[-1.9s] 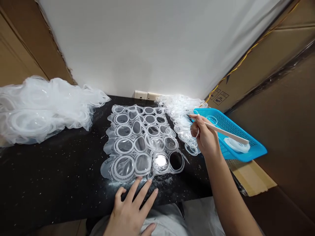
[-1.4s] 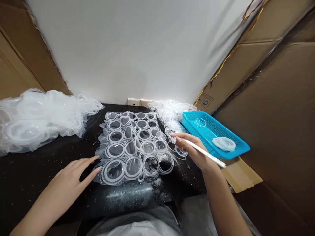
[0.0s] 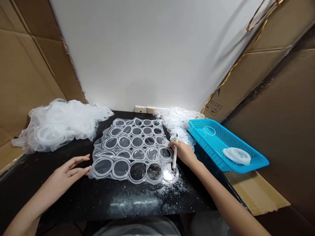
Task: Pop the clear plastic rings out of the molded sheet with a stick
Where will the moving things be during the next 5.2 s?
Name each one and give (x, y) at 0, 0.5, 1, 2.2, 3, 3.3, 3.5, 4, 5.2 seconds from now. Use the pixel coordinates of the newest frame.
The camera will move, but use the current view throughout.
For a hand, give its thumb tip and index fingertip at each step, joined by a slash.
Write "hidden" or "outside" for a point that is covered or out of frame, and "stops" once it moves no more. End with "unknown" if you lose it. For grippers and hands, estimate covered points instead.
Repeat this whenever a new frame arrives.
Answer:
white stick with blade tip: (175, 154) (197, 145) (147, 159) (140, 208) (165, 142) (193, 133) (200, 133) (144, 159) (137, 173)
clear plastic film disc: (121, 168) (121, 168) (121, 168) (121, 174) (148, 133) (181, 136) hidden hidden hidden
left hand: (90, 164)/(89, 159) (76, 169)/(71, 170) (110, 174)/(118, 175) (119, 208)/(118, 191) (118, 207)/(118, 188) (119, 212)/(117, 189) (119, 213)/(118, 190) (119, 215)/(118, 192) (119, 219)/(117, 193)
right hand: (173, 147)/(169, 146) (179, 134)/(173, 130) (128, 160)/(123, 168) (117, 193)/(115, 186) (149, 136)/(146, 132) (178, 132)/(180, 134) (183, 129)/(183, 133) (124, 162)/(122, 171) (116, 174)/(117, 189)

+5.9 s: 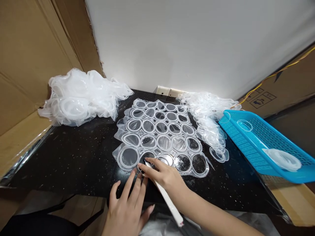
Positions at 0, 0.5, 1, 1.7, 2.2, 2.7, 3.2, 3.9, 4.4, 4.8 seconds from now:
white stick with blade tip: (165, 195) (183, 151) (166, 118) (166, 182) (153, 207) (137, 215) (177, 160) (160, 168) (160, 149) (173, 137)
thin clear plastic ring: (146, 160) (148, 164) (149, 157) (145, 163) (147, 167) (143, 172) (146, 164) (146, 165) (147, 158) (148, 155)
left hand: (149, 200)/(147, 181) (151, 199)/(149, 177) (150, 199)/(148, 177) (120, 167)/(125, 155) (140, 155)/(153, 153) (139, 155)/(154, 151) (129, 190)/(148, 182) (153, 215)/(156, 189) (145, 212)/(157, 190) (148, 204)/(155, 189)
right hand: (146, 176)/(138, 164) (163, 149)/(151, 142) (156, 116)/(144, 125) (139, 175)/(132, 169) (131, 201)/(131, 186) (118, 224)/(122, 201) (151, 154)/(136, 151) (142, 160)/(136, 155) (149, 138)/(143, 135) (156, 131)/(151, 129)

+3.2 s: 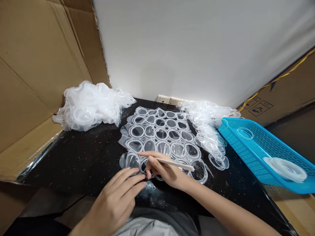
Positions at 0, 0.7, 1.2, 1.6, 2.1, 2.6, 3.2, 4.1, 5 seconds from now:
white stick with blade tip: (172, 163) (157, 171) (158, 153) (170, 142) (173, 145) (174, 145) (188, 136) outside outside
molded sheet of clear rings: (162, 142) (161, 141) (161, 142) (161, 142) (160, 142) (160, 142) (161, 143) (197, 166) (197, 166)
thin clear plastic ring: (145, 167) (144, 168) (145, 162) (147, 159) (148, 156) (150, 156) (155, 151) (223, 109) (239, 97)
left hand: (128, 189)/(146, 184) (150, 218)/(154, 193) (143, 216)/(154, 194) (145, 206)/(152, 191) (144, 180)/(148, 168) (142, 185)/(147, 171) (140, 187)/(147, 173) (218, 115)/(219, 121) (239, 88)/(238, 99)
right hand: (148, 157)/(136, 154) (141, 163)/(135, 159) (147, 143)/(142, 140) (154, 136)/(150, 135) (154, 139)/(148, 138) (156, 137)/(151, 136) (170, 128)/(169, 122) (298, 90)/(253, 84) (281, 87)/(267, 71)

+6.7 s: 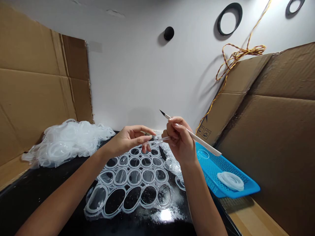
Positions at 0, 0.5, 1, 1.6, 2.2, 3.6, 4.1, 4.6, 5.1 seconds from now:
white stick with blade tip: (192, 135) (189, 141) (186, 137) (176, 130) (183, 127) (138, 151) (134, 165) (115, 191) (115, 190)
molded sheet of clear rings: (135, 171) (135, 171) (135, 171) (135, 171) (135, 171) (135, 171) (128, 169) (131, 170) (133, 169)
thin clear plastic ring: (158, 140) (158, 152) (160, 152) (158, 147) (156, 128) hidden hidden hidden hidden
left hand: (151, 138)/(156, 135) (158, 149)/(160, 160) (157, 153)/(162, 158) (156, 160)/(165, 150) (137, 126)/(144, 109) (85, 190)/(88, 187) (79, 188)/(78, 194) (81, 224)/(91, 211) outside/(91, 212)
right hand: (173, 124)/(170, 122) (167, 128)/(160, 130) (164, 129)/(159, 130) (162, 126)/(161, 125) (174, 121)/(175, 114) (127, 144)/(119, 157) (126, 159)/(117, 172) (97, 188)/(98, 208) (98, 189)/(96, 210)

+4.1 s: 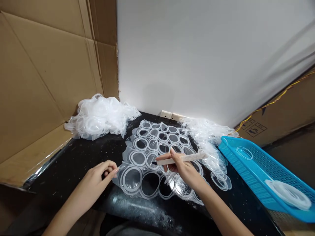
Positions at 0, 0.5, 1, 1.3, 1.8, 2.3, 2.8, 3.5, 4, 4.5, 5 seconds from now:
white stick with blade tip: (180, 159) (157, 182) (157, 180) (156, 182) (151, 219) (151, 203) (166, 163) (171, 158) (180, 156) (217, 155) (232, 163)
clear plastic film disc: (132, 178) (132, 178) (132, 178) (132, 178) (132, 178) (132, 180) (148, 156) (143, 167) (153, 155) (191, 144) hidden
left hand: (119, 169)/(118, 173) (125, 203)/(131, 192) (129, 217)/(131, 193) (130, 219)/(132, 194) (129, 223)/(130, 201) (126, 222)/(132, 197) (125, 222)/(133, 194) (129, 208)/(133, 181) (128, 201)/(135, 180) (125, 199)/(134, 181) (129, 173)/(129, 167)
right hand: (170, 150)/(156, 161) (139, 175)/(140, 193) (139, 176)/(138, 195) (138, 178)/(137, 195) (133, 201)/(129, 190) (136, 182)/(131, 172) (155, 152)/(151, 147) (157, 158)/(149, 161) (169, 147)/(166, 146) (203, 141)/(200, 140) unknown

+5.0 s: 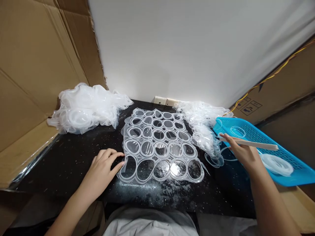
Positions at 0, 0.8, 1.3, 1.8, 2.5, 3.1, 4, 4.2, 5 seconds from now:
white stick with blade tip: (225, 143) (253, 154) (150, 174) (147, 173) (133, 201) (168, 142) (231, 166) (248, 169) (253, 176)
molded sheet of clear rings: (159, 143) (160, 144) (156, 143) (154, 142) (155, 142) (152, 142) (162, 148) stops
thin clear plastic ring: (128, 167) (128, 167) (128, 167) (128, 167) (128, 167) (156, 131) (188, 175) (193, 170) (209, 176)
left hand: (123, 162)/(123, 156) (106, 164)/(105, 155) (123, 201)/(123, 182) (123, 207)/(122, 183) (123, 204)/(122, 187) (116, 203)/(124, 181) (187, 173)/(186, 168) (194, 171)/(187, 162) (216, 207)/(241, 207)

